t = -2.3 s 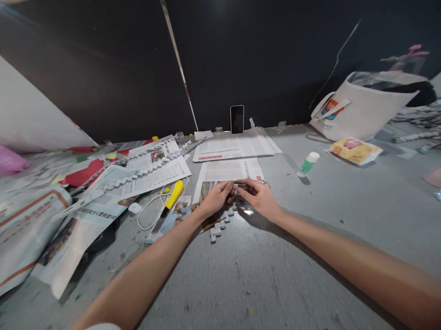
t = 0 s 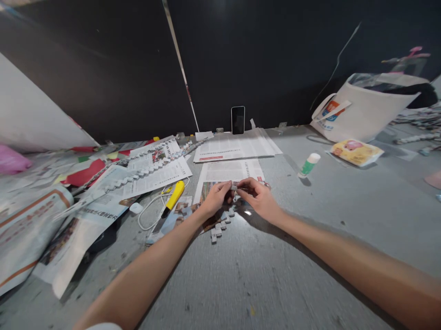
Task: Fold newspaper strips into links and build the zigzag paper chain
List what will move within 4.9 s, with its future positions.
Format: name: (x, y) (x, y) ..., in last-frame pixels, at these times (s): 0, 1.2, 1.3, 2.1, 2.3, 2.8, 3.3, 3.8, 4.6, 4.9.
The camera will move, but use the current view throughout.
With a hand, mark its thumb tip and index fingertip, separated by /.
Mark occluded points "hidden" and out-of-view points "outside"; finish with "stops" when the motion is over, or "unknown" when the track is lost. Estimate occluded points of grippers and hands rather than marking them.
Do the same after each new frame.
left hand: (233, 180)/(232, 196) (231, 182)/(228, 180) (232, 182)/(229, 181) (242, 187)/(235, 200) (240, 187)/(236, 199) (237, 184)/(238, 195) (240, 187)/(239, 195) (241, 189)/(240, 194) (233, 180)/(232, 183) (237, 184)/(234, 185)
right hand: (238, 190)/(238, 188) (237, 190)/(238, 191) (237, 191)/(238, 190) (245, 185)/(238, 176) (244, 186)/(235, 181) (242, 185)/(234, 181) (244, 181)/(239, 177) (242, 182)/(242, 189) (241, 186)/(245, 193) (240, 187)/(244, 196)

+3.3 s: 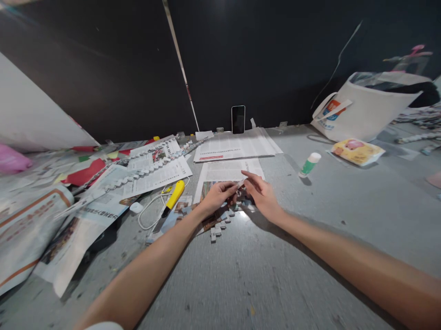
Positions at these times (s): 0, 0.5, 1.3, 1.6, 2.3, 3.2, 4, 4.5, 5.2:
left hand: (241, 186)/(239, 195) (241, 188)/(240, 194) (234, 180)/(232, 183) (238, 183)/(234, 185) (237, 184)/(235, 187) (237, 184)/(231, 189) (237, 183)/(231, 188) (238, 185)/(234, 184) (235, 179)/(234, 181)
right hand: (244, 181)/(239, 176) (242, 182)/(242, 189) (242, 185)/(245, 193) (240, 187)/(244, 195) (239, 188)/(243, 200) (236, 191)/(244, 205) (236, 191)/(236, 195) (238, 188)/(236, 191) (246, 181)/(245, 183)

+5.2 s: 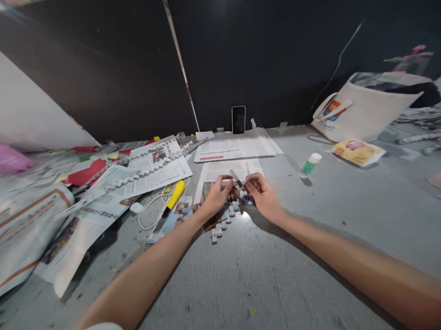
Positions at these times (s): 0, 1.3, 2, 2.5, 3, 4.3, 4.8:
folded newspaper strip: (236, 179) (232, 179) (230, 179) (232, 180) (231, 180) (240, 188) (239, 188)
left hand: (235, 179)/(235, 182) (237, 182)/(234, 194) (237, 183)/(233, 190) (240, 185)/(236, 192) (238, 182)/(237, 189) (242, 188)/(237, 202) (242, 187)/(239, 199)
right hand: (246, 182)/(245, 183) (238, 189)/(239, 194) (237, 189)/(239, 189) (236, 191)/(236, 198) (241, 184)/(239, 187) (244, 189)/(233, 180) (243, 191)/(232, 181)

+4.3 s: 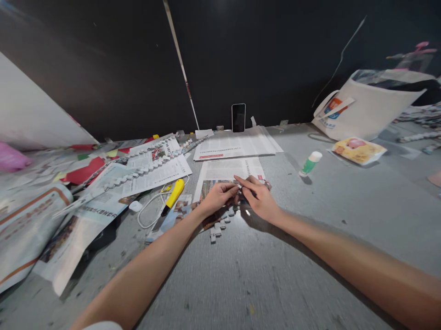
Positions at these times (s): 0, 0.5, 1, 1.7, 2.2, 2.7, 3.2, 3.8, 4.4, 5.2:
left hand: (241, 187)/(236, 200) (241, 186)/(238, 197) (242, 188)/(239, 201) (241, 188)/(243, 190) (241, 189)/(237, 191) (241, 187)/(240, 187) (237, 183)/(233, 186) (239, 189)/(230, 191) (239, 182)/(234, 187) (236, 186)/(235, 188)
right hand: (244, 188)/(233, 178) (243, 189)/(231, 179) (242, 182)/(245, 191) (241, 185)/(242, 190) (237, 189)/(237, 185) (241, 183)/(241, 184) (239, 187)/(238, 184) (238, 189)/(237, 192) (237, 189)/(238, 188) (236, 190)/(239, 193)

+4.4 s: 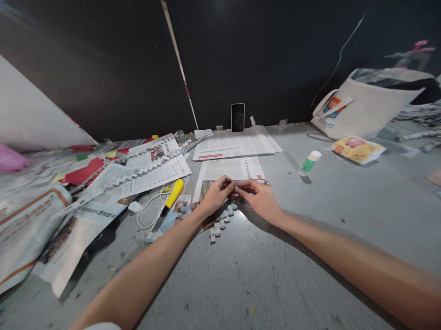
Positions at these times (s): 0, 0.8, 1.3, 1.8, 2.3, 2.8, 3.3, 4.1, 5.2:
folded newspaper strip: (235, 186) (233, 187) (235, 187) (236, 188) (233, 192) (233, 194) (232, 195) (232, 196) (239, 182)
left hand: (238, 182)/(234, 187) (235, 186)/(234, 188) (238, 183)/(234, 191) (239, 184)/(235, 187) (238, 189)/(235, 190) (237, 190)/(234, 192) (233, 193)/(235, 196) (227, 181)/(226, 177) (234, 183)/(235, 178)
right hand: (237, 189)/(237, 188) (235, 190)/(239, 192) (236, 188)/(241, 194) (235, 190)/(240, 196) (233, 194)/(238, 201) (234, 196)/(238, 205) (234, 198)/(238, 205) (231, 200)/(234, 205) (242, 182)/(237, 183)

